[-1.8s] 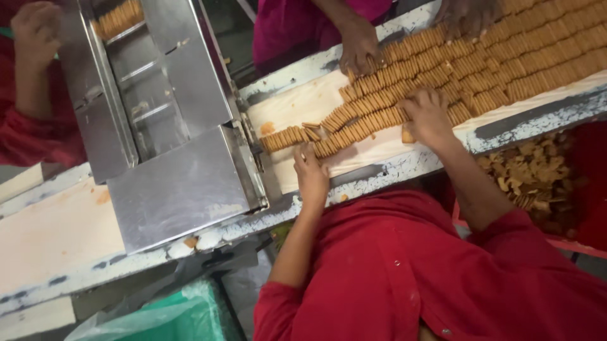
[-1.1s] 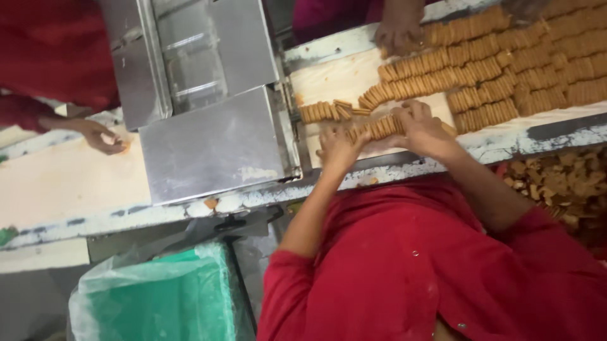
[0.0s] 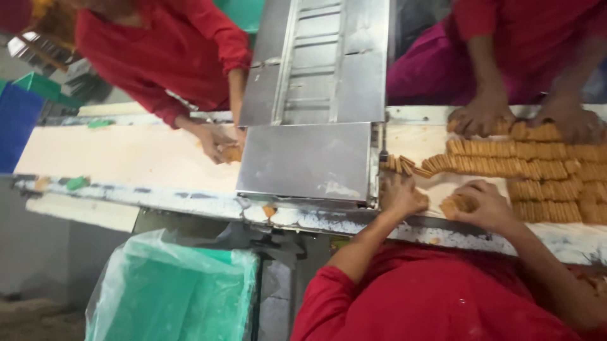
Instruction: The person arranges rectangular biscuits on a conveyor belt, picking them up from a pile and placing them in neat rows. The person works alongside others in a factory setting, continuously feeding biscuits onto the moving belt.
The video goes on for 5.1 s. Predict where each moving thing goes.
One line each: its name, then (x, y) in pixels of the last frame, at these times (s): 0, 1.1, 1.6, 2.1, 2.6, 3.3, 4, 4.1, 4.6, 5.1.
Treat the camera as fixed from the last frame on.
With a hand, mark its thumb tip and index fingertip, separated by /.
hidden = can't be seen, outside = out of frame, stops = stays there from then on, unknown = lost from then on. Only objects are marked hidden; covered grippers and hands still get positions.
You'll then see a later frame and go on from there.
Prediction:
stack of biscuits: (410, 200) (274, 74) (294, 23) (294, 23) hidden hidden hidden hidden hidden hidden
stack of biscuits: (459, 204) (293, 73) (296, 51) (296, 51) hidden hidden hidden hidden hidden hidden
stack of biscuits: hidden hidden hidden hidden (508, 208) (493, 208) (482, 213) (478, 210) (463, 212) (420, 162)
left hand: (430, 205)/(416, 182) (249, 71)/(248, 71) (262, 70)/(260, 69) (343, 117)/(341, 108) (461, 226)/(453, 196) (463, 219)/(465, 198) (456, 228)/(457, 204) (454, 228)/(456, 201) (455, 232)/(445, 200) (406, 161)/(413, 140)
right hand: (452, 222)/(456, 197) (285, 81)/(295, 70) (320, 109)/(327, 80) (549, 187)/(581, 171) (517, 224)/(540, 191) (511, 219)/(519, 215) (504, 221)/(504, 208) (503, 221)/(504, 205) (476, 227)/(475, 196) (426, 172)/(430, 145)

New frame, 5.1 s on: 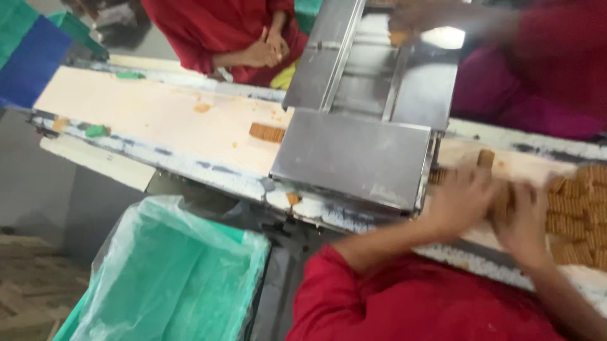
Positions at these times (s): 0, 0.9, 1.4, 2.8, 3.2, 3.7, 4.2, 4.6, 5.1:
stack of biscuits: (495, 197) (372, 67) (381, 48) hidden hidden hidden hidden hidden hidden
stack of biscuits: hidden hidden (484, 211) (477, 220) (504, 201) (354, 102) (402, 48) stops
left hand: (478, 192)/(492, 171) (363, 76)/(347, 43) (480, 184)/(485, 144) (461, 233)/(453, 202) (478, 199)/(498, 183) (339, 95)/(335, 73) (433, 140)/(429, 118) (509, 252)/(510, 222) (509, 253)/(516, 225)
right hand: (492, 206)/(507, 179) (395, 71)/(397, 57) (480, 178)/(499, 153) (496, 229)/(494, 212) (495, 209)/(511, 182) (367, 115)/(371, 75) (587, 241)/outside outside outside

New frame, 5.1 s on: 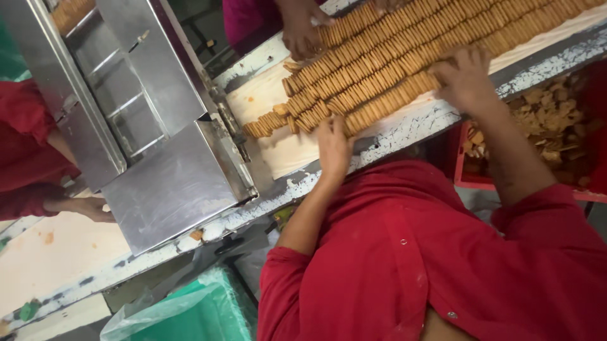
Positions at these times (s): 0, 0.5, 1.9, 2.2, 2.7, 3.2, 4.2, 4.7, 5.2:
stack of biscuits: (365, 115) (360, 129) (131, 120) (106, 97) (78, 95) hidden hidden hidden hidden
stack of biscuits: (415, 87) (404, 105) (290, 102) (110, 100) (105, 117) hidden hidden hidden hidden
stack of biscuits: hidden hidden hidden hidden hidden (286, 129) (306, 131) (293, 140) (308, 140)
stack of biscuits: hidden hidden hidden hidden hidden (340, 103) (336, 108) (333, 115) (334, 98)
left hand: (356, 138)/(340, 115) (350, 151)/(338, 125) (141, 102)/(125, 101) (44, 105)/(47, 98) (49, 110)/(14, 118) (308, 141)/(279, 126) (316, 139)/(292, 124) (310, 131)/(280, 120) (330, 140)/(314, 136)
right hand: (438, 91)/(435, 75) (433, 91)/(427, 89) (301, 117)/(295, 85) (121, 111)/(114, 78) (207, 84)/(206, 61) (302, 139)/(290, 111) (347, 109)/(336, 92) (318, 135)/(318, 100) (339, 122)/(335, 88)

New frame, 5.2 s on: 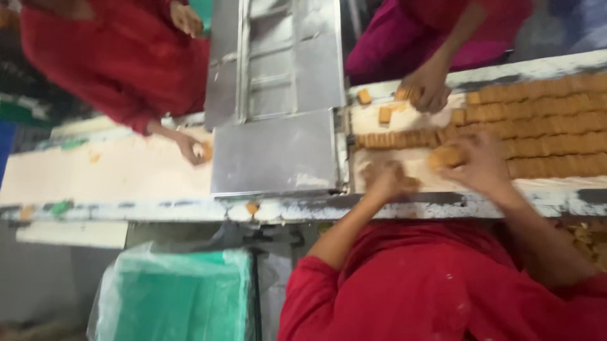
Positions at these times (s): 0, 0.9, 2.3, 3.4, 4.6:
stack of biscuits: (396, 180) (249, 62) hidden hidden hidden
stack of biscuits: (448, 156) (304, 77) outside hidden hidden
stack of biscuits: hidden hidden (444, 172) (385, 180) (254, 100)
stack of biscuits: hidden hidden (512, 176) (438, 184) (445, 165)
left hand: (420, 190)/(401, 180) (213, 59)/(215, 53) (407, 189)/(411, 171) (413, 183)/(388, 170) (264, 99)/(250, 86)
right hand: (439, 178)/(450, 149) (304, 92)/(308, 63) (539, 191)/(549, 175) (411, 187)/(432, 168) (433, 177)/(447, 152)

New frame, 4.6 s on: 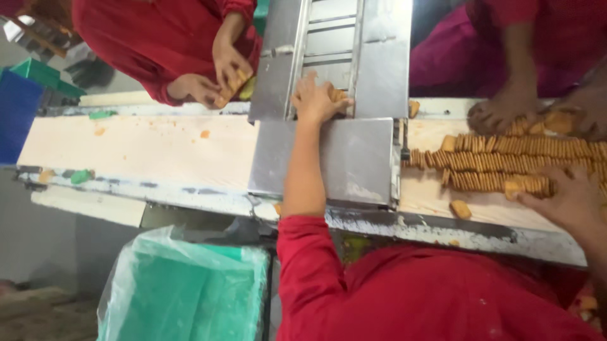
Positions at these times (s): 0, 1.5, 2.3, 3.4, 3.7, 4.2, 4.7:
stack of biscuits: (327, 97) outside hidden hidden hidden hidden hidden
stack of biscuits: (531, 187) (340, 17) hidden hidden hidden hidden hidden
stack of biscuits: hidden (474, 168) (453, 172) (321, 85) (318, 68) outside outside
stack of biscuits: hidden (538, 171) (533, 181) (487, 172) (389, 81) (308, 69) outside
left hand: (342, 97)/(326, 81) (447, 182)/(443, 155) (476, 170)/(457, 152) (337, 81)/(318, 67) (287, 39)/(295, 36) (278, 47)/(276, 47) (428, 125)/(424, 109)
right hand: (519, 200)/(539, 174) (565, 183)/(563, 163) (485, 178)/(508, 153) (475, 191)/(487, 161) (382, 103)/(389, 70) (328, 103)/(327, 72) outside

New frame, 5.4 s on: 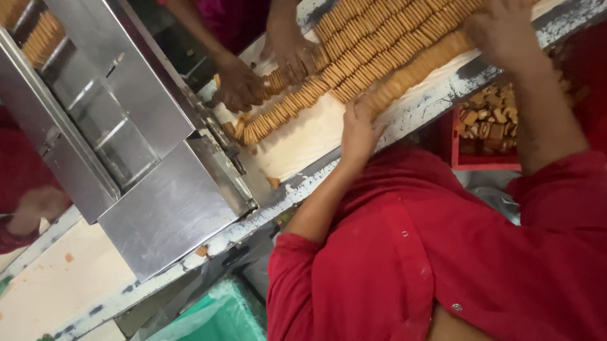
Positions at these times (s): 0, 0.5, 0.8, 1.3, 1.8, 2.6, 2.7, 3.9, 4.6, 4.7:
stack of biscuits: (389, 91) (321, 138) (315, 138) (310, 142) (122, 135) (30, 127) (30, 127) hidden hidden hidden
stack of biscuits: (446, 51) (367, 117) (370, 113) (395, 94) (382, 94) (115, 135) (103, 128) hidden hidden hidden
row of biscuits: hidden hidden hidden hidden hidden hidden hidden (368, 82) (334, 112) (332, 110)
left hand: (386, 126)/(366, 95) (337, 135)/(313, 129) (342, 132)/(316, 124) (338, 135)/(318, 123) (156, 115)/(154, 113) (57, 125)/(53, 124) (61, 125)/(56, 124) (342, 121)/(323, 102) (326, 114)/(300, 111) (322, 119)/(300, 114)
right hand: (476, 35)/(470, 29) (355, 135)/(360, 106) (354, 134)/(361, 107) (386, 117)/(390, 87) (379, 108)/(382, 79) (98, 157)/(83, 125) (112, 145)/(91, 114) (408, 69)/(404, 55) (333, 121)/(338, 91) (342, 118)/(349, 95)

